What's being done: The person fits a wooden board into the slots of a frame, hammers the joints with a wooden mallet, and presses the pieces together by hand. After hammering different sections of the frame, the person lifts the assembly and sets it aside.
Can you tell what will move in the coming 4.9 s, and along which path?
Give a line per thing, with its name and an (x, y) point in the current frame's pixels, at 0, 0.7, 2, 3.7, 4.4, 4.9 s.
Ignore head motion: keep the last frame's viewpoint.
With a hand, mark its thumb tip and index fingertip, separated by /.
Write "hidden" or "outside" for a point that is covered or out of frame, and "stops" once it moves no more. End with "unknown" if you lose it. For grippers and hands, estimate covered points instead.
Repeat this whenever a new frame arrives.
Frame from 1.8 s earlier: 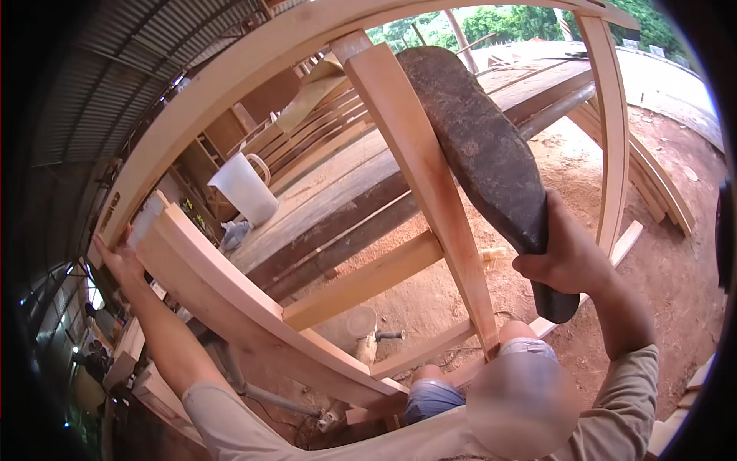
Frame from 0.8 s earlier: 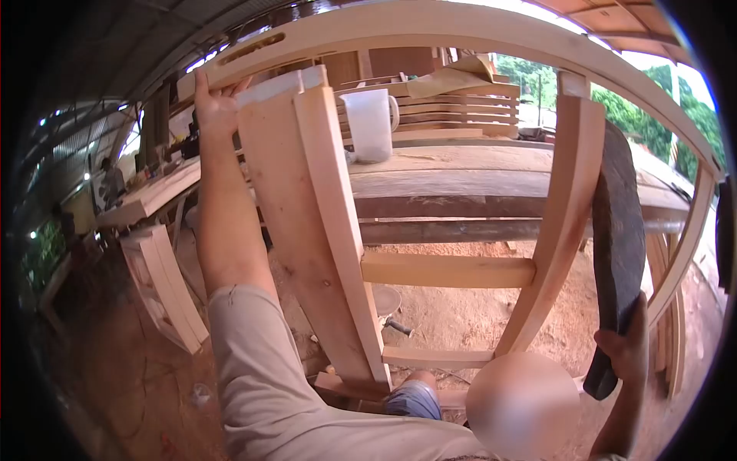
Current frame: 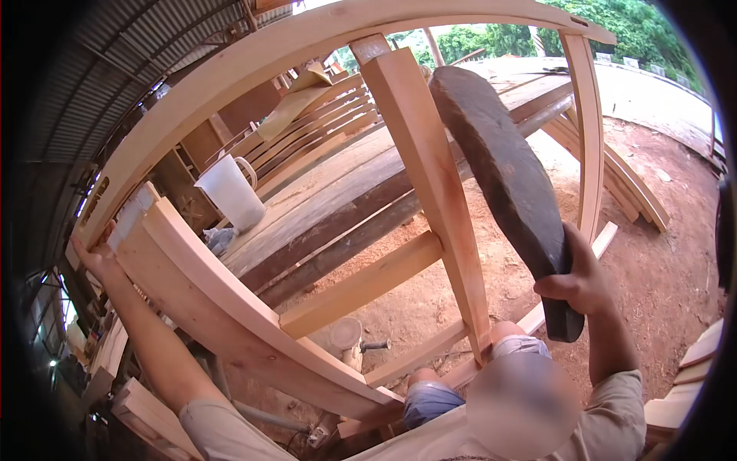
dark wooden mallet: (512, 190) (512, 173) (575, 25) hidden hidden outside
long slotted wooden rail: (276, 46) (268, 45) (266, 50) (262, 56) (265, 62) (287, 57)
left hand: (74, 231)/(88, 217) (72, 242)/(91, 224) (80, 238)/(89, 225) (90, 233)/(102, 220) (89, 231)/(95, 221) (84, 241)/(89, 229)
right hand: (541, 282)/(545, 223) (534, 267)/(547, 212) (566, 66)/(586, 31) unknown

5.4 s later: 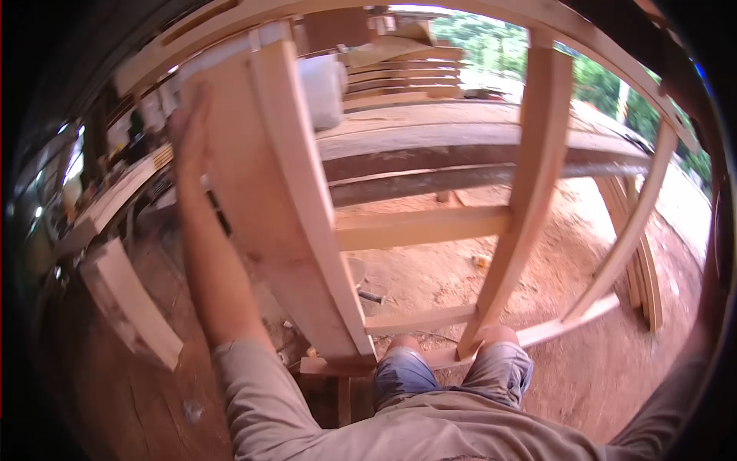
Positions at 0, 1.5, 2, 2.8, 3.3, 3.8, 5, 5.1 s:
dark wooden mallet: (645, 40) (505, 318) (503, 334) (501, 379) (527, 403) (446, 270) (207, 354) (206, 373)
wide wooden board: (267, 213) (256, 250) (288, 276) (256, 210) (249, 212) stops
long slotted wooden rail: (461, 5) (461, 5) (461, 5) (461, 5) (461, 5) outside outside outside
left hand: (203, 82)/(202, 101) (201, 90)/(184, 99) (209, 134)/(191, 135) (211, 159)/(226, 144) (211, 154)/(236, 148) (111, 85)/(148, 80) (151, 37)/(198, 32) (156, 37)/(194, 32)
right hand: (645, 63)/(649, 28) (500, 325)/(494, 332) (503, 321)/(494, 326) (513, 368)/(503, 364) (440, 423)/(473, 400) (371, 420)/(430, 364) (212, 378)/(217, 372) (198, 380)/(206, 379)

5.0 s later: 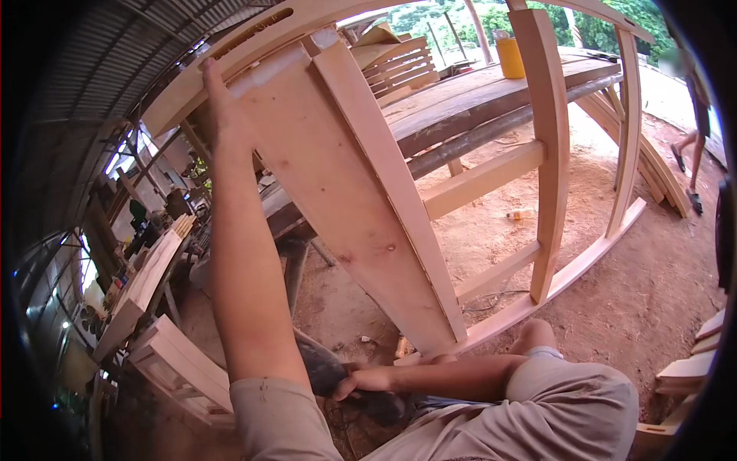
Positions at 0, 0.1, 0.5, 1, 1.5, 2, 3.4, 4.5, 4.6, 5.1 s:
dark wooden mallet: (322, 371) (328, 390) (347, 316) (366, 327) (361, 428) (401, 334) hidden (498, 167) (478, 178) (483, 205)
wide wooden board: (340, 202) (340, 202) (340, 202) (340, 202) (340, 202) (340, 202) (340, 202) (351, 210) (353, 210) (344, 206)
long slotted wooden rail: (363, 5) (350, 7) (342, 10) outside outside outside hidden (399, 5) (399, 5) outside
right hand: (337, 392)/(337, 387) (323, 400)/(329, 397) (377, 367)/(370, 355) (411, 395)/(396, 365) (330, 420)/(330, 420) (456, 392)/(440, 373) unknown

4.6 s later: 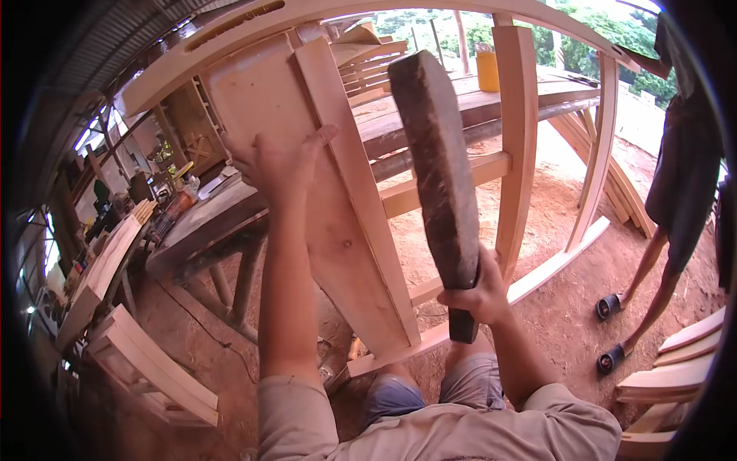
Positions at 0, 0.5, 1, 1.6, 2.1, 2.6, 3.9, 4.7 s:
dark wooden mallet: (441, 184) (444, 211) (417, 273) (341, 322) (301, 333) (276, 350) (292, 299) (298, 302)
long slotted wooden rail: (386, 3) outside outside (397, 0) (391, 4) (228, 43) (350, 8) (381, 3)
left hand: (331, 126)/(262, 132) (231, 75)/(225, 93) (190, 49)/(214, 66) (184, 50)/(217, 53) (182, 42)/(190, 51) (186, 48)/(194, 51) stops
right hand: (444, 294)/(454, 241) (452, 321)/(461, 265) (424, 370)/(415, 329) (398, 399)/(380, 374) (347, 394)/(332, 369) (294, 381)/(290, 372) (313, 345)/(308, 334) (314, 338)/(303, 320)

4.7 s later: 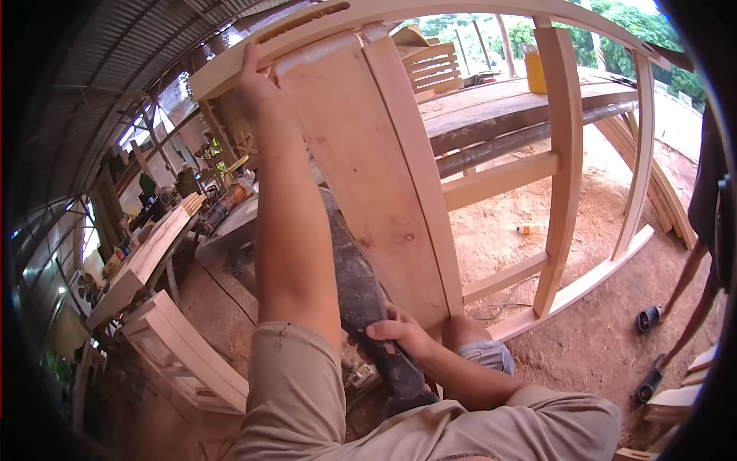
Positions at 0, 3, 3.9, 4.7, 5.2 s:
dark wooden mallet: (359, 294) hidden (475, 229) (404, 227) (375, 279)
long slotted wooden rail: (438, 6) hidden (416, 7) (363, 13) (359, 14)

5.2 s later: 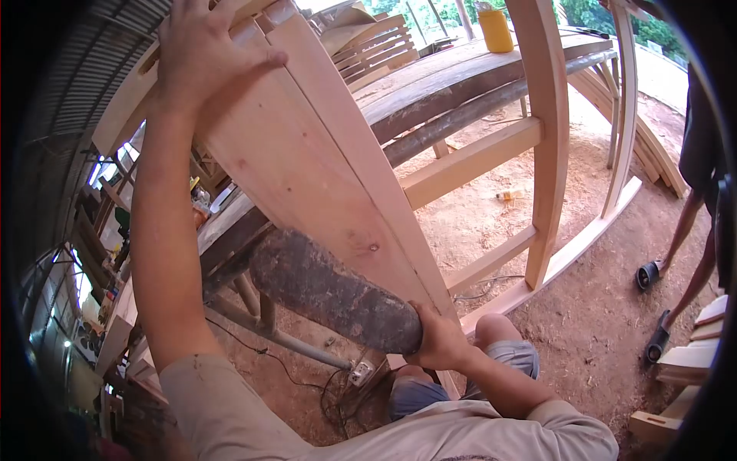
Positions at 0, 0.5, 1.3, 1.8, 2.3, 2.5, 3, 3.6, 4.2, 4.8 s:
dark wooden mallet: (336, 294) (489, 318) (569, 379) (567, 382) (521, 413) (521, 413) (521, 413) (521, 413) (521, 413) hidden
wide wooden board: (317, 196) (317, 196) (317, 196) (317, 196) (317, 196) (317, 196) (311, 199) (309, 196) (307, 195) (301, 207)
long slotted wooden rail: (242, 7) outside outside outside outside outside outside outside outside outside
narrow wooden frame slat: (380, 184) (380, 184) (380, 184) (380, 184) (380, 184) (380, 184) (367, 174) (364, 179) (365, 171) (368, 161)
left hand: (275, 50)/outside (252, 34)/outside (132, 98)/(163, 78) (130, 87)/(146, 72) (135, 79)/(139, 73) (131, 76)/(135, 75) (133, 77)/(137, 74) (131, 80)/(138, 75) (131, 97)/(165, 72) (143, 87)/(167, 90)
right hand: (412, 349)/(413, 300) (532, 363)/(540, 327) (540, 412)/(567, 404) (543, 413)/(561, 408) (559, 270)/(568, 256) (429, 124)/(435, 81) (262, 46)/(282, 35) (258, 48)/(267, 45) (267, 51)/(258, 44) (273, 47)/(267, 46)

